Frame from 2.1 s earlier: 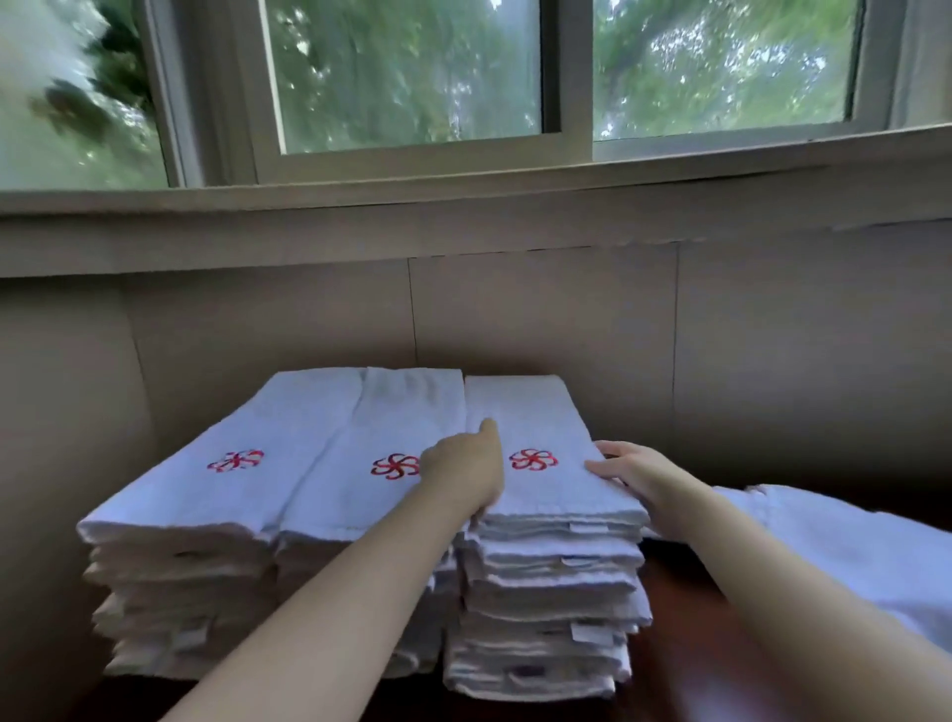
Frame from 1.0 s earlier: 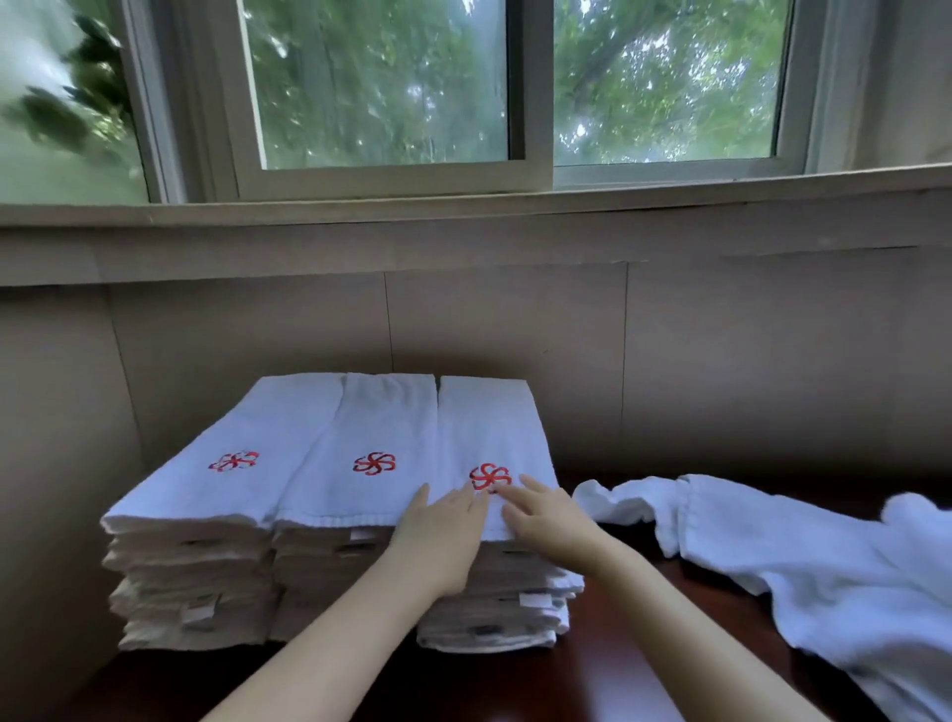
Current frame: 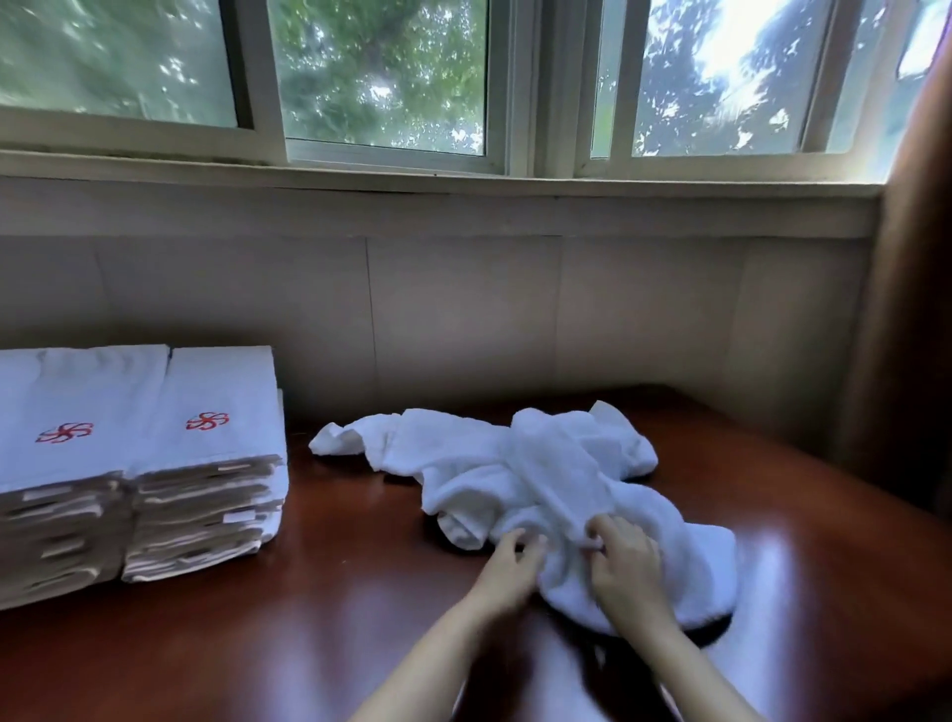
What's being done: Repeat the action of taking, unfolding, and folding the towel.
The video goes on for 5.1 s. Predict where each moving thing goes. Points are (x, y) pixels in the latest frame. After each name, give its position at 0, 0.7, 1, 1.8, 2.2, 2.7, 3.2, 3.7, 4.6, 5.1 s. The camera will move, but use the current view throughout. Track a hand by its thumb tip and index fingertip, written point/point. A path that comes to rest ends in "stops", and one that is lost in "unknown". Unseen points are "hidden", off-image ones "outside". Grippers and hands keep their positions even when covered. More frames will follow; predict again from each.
white towel with red flower logo: (602, 521) (500, 586) (449, 614) (309, 644) (315, 710) (288, 660) (332, 648) (307, 632) (209, 604) outside
left hand: (547, 543)/(539, 541) (407, 626)/(418, 598) (360, 641)/(359, 631) (227, 661)/(260, 590) (261, 637)/(278, 590) outside (219, 693)/(263, 627) (218, 688)/(237, 661) outside outside
right hand: (595, 551)/(585, 549) (400, 582)/(390, 585) (339, 585)/(344, 582) (348, 639)/(344, 637) (370, 614)/(369, 597) (512, 551)/(504, 533) (394, 660)/(366, 605) (384, 653)/(362, 638) (442, 498)/(434, 497) (400, 247)/(398, 227)

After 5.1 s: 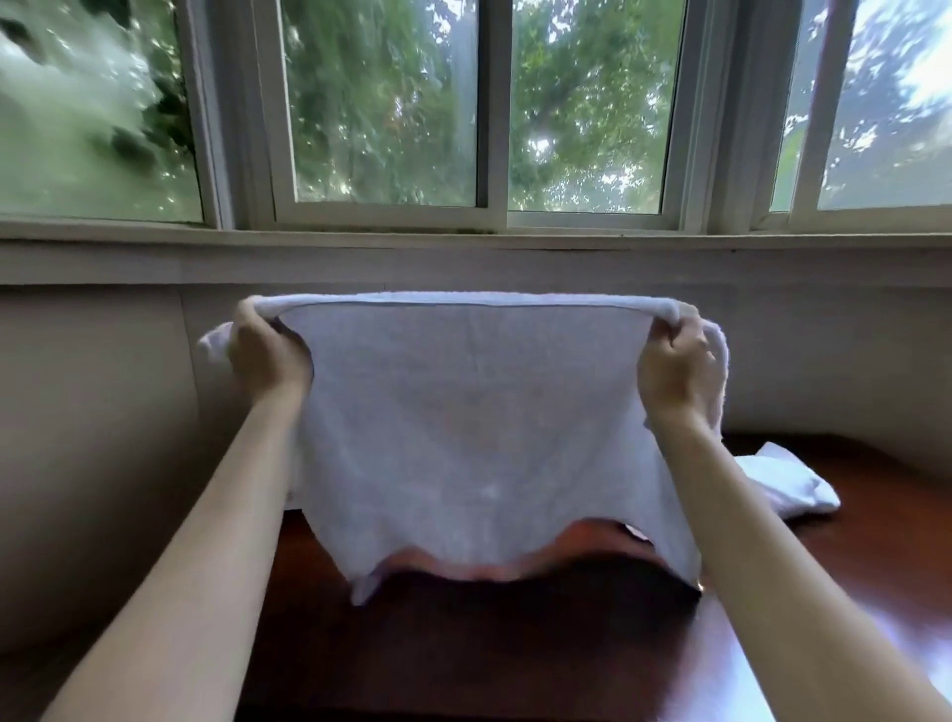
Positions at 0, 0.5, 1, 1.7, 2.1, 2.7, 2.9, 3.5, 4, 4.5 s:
white towel with red flower logo: (483, 424) (488, 494) (447, 612) (486, 640) (464, 613) (437, 607) (436, 601) (461, 612) (488, 621) (477, 628)
left hand: (262, 323)/(251, 300) (351, 383)/(313, 347) (339, 562)/(315, 543) (353, 551)/(342, 582) (291, 529)/(278, 542) (292, 509)/(276, 485) (274, 505)/(286, 499) (225, 554)/(251, 554) (236, 551)/(232, 538) (585, 565)/(568, 543)
right hand: (677, 311)/(667, 298) (577, 393)/(607, 326) (548, 553)/(547, 529) (590, 568)/(585, 551) (534, 514)/(540, 525) (510, 511)/(511, 505) (524, 498)/(528, 488) (544, 586)/(524, 582) (575, 616)/(546, 583) (667, 559)/(671, 530)

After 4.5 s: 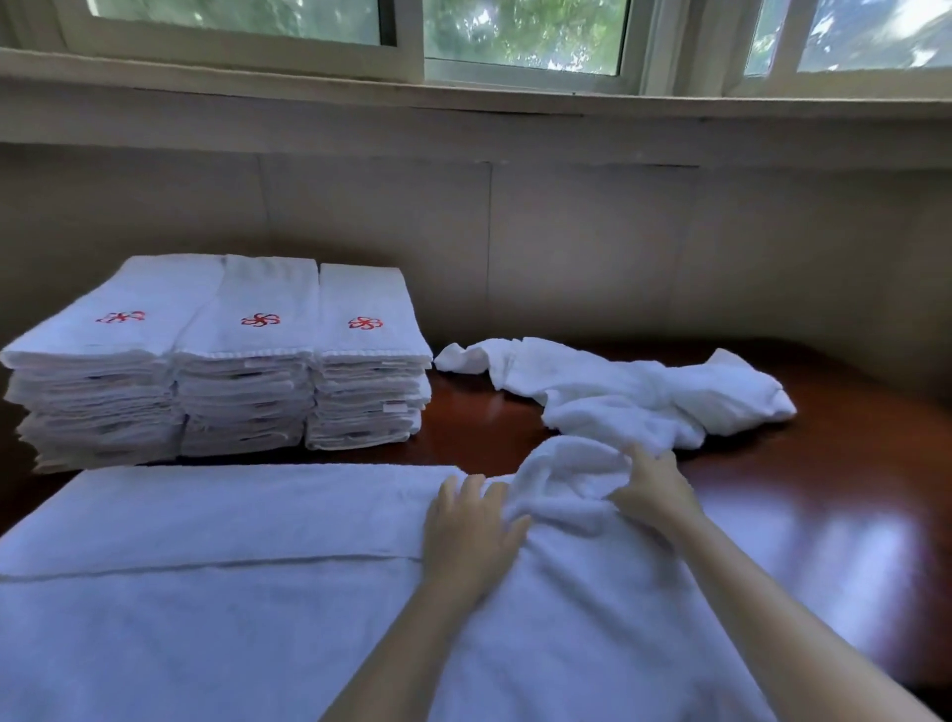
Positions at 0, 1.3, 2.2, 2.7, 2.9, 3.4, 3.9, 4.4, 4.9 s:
white towel with red flower logo: (387, 595) (394, 592) (386, 615) (368, 608) (392, 619) (411, 597) (353, 520) (393, 514) (428, 541)
left hand: (522, 508)/(502, 481) (462, 542)/(439, 488) (411, 511)/(396, 477) (236, 564)/(240, 523) outside/(198, 641) outside (3, 483)/(13, 504) (228, 475)/(237, 461) (382, 478)/(393, 480)
right hand: (618, 490)/(623, 456) (678, 468)/(689, 480) (511, 480)/(522, 461) (427, 524)/(428, 536) outside/(217, 649) outside/(210, 665) (400, 458)/(401, 462) (429, 463)/(441, 460) (723, 538)/(722, 532)

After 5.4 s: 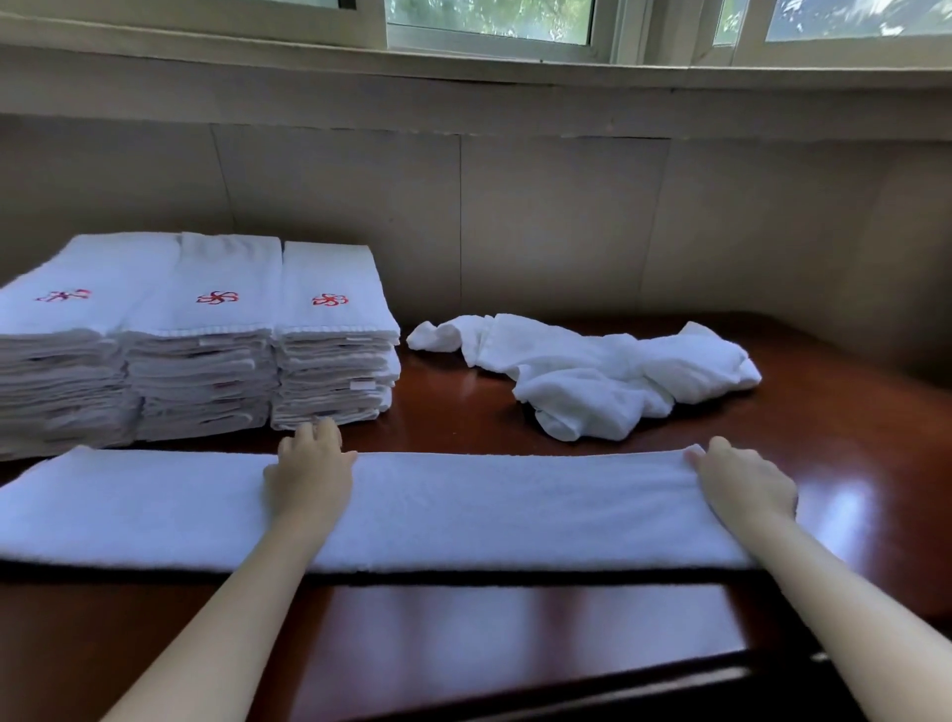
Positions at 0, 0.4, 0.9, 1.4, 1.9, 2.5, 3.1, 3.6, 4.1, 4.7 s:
white towel with red flower logo: (394, 511) (395, 511) (419, 511) (432, 514) (546, 498) (558, 504) (524, 501) (501, 491) (475, 525) (488, 544)
left hand: (346, 445)/(329, 444) (361, 461)/(361, 440) (92, 495)/(27, 533) (321, 476)/(342, 447) (393, 464)/(377, 445) (452, 495)/(402, 460) (388, 487)/(400, 423) (441, 493)/(393, 439) (423, 449)/(388, 429) (417, 470)/(422, 441)
right hand: (700, 442)/(714, 467) (435, 463)/(448, 456) (347, 484)/(371, 454) (410, 474)/(420, 472) (667, 429)/(681, 425) (698, 473)/(718, 451) (525, 469)/(525, 436) (509, 459)/(520, 432) (493, 457)/(519, 438) (511, 449)/(512, 442)

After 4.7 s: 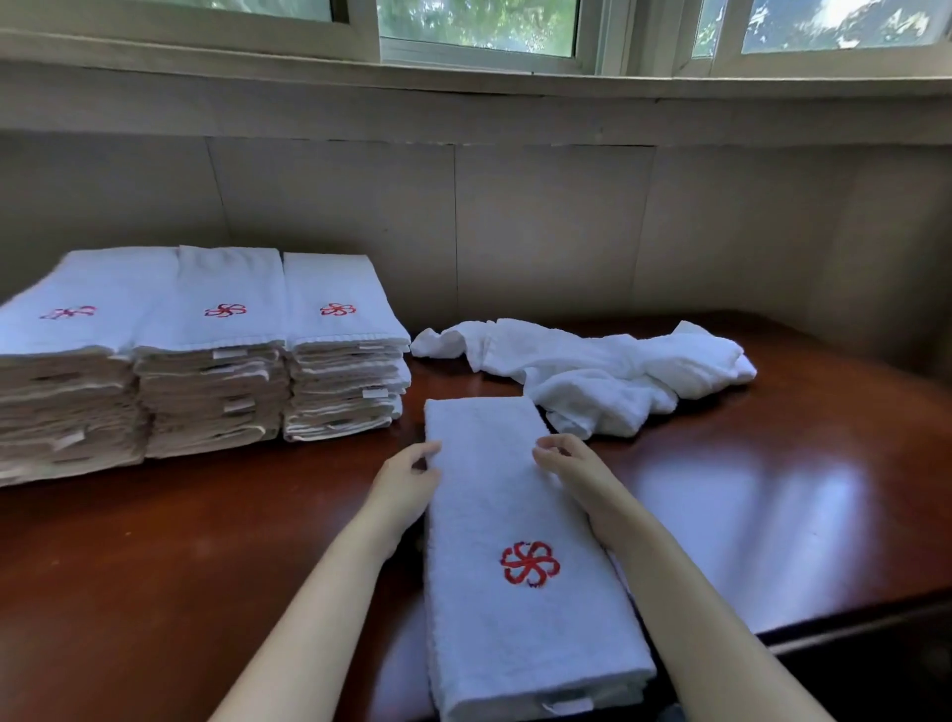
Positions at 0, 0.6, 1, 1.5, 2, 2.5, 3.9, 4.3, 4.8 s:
white towel with red flower logo: (513, 543) (475, 559) (338, 599) (286, 559) (95, 271) (140, 306) (107, 295) (89, 285) (79, 285)
left hand: (439, 474)/(441, 445) (416, 484)/(426, 437) (294, 520)/(303, 474) (212, 513)/(226, 427) outside (27, 294)/(36, 299) outside/(30, 287) (14, 322)/(77, 279) (144, 317)/(187, 313)
right hand: (531, 448)/(530, 442) (496, 488)/(481, 450) (384, 500)/(365, 463) (319, 486)/(317, 400) (130, 180)/(157, 153) (149, 247)/(157, 273) (94, 281)/(97, 287) (105, 307)/(97, 303) (435, 339)/(421, 339)

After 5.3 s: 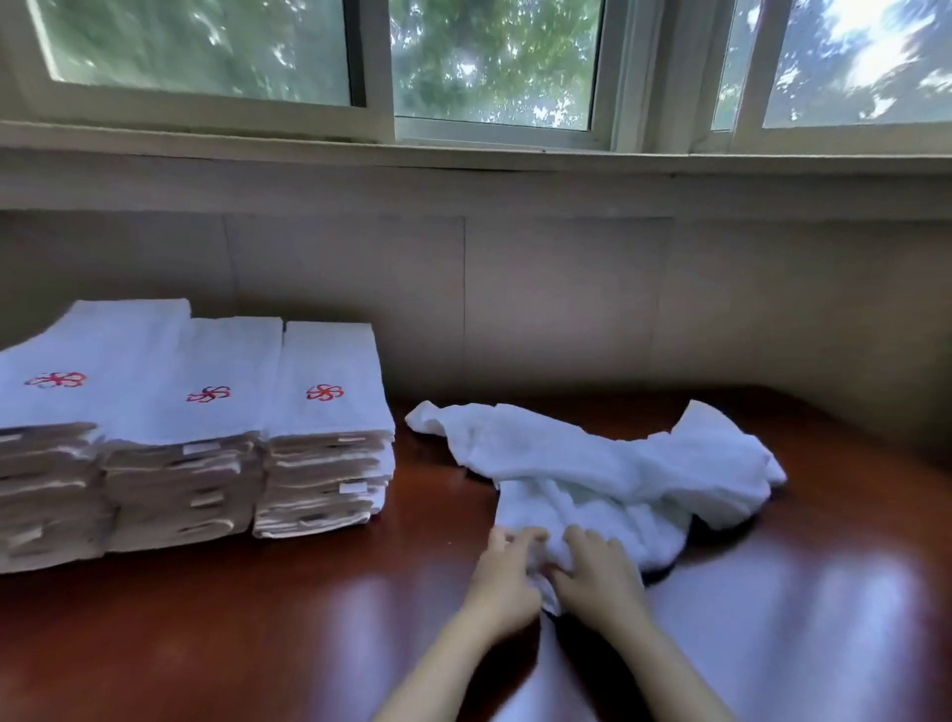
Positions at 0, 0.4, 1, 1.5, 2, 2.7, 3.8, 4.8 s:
white towel with red flower logo: (580, 529) (558, 635) outside (360, 721) (318, 675) (261, 707) outside hidden
crumpled white towel: (677, 464) (677, 464) (677, 464) (656, 523) (709, 485) (713, 493) stops
left hand: (530, 579)/(547, 538) (429, 598)/(416, 590) (136, 607)/(95, 587) (360, 677)/(353, 680) (274, 686)/(326, 665) (101, 614)/(50, 581) (144, 594)/(179, 585) outside
right hand: (549, 558)/(569, 548) (467, 598)/(484, 638) (469, 604)/(468, 586) (521, 577)/(517, 538) (610, 495)/(620, 471) (711, 602)/(707, 605) (488, 564)/(472, 563) (708, 192)/(706, 196)

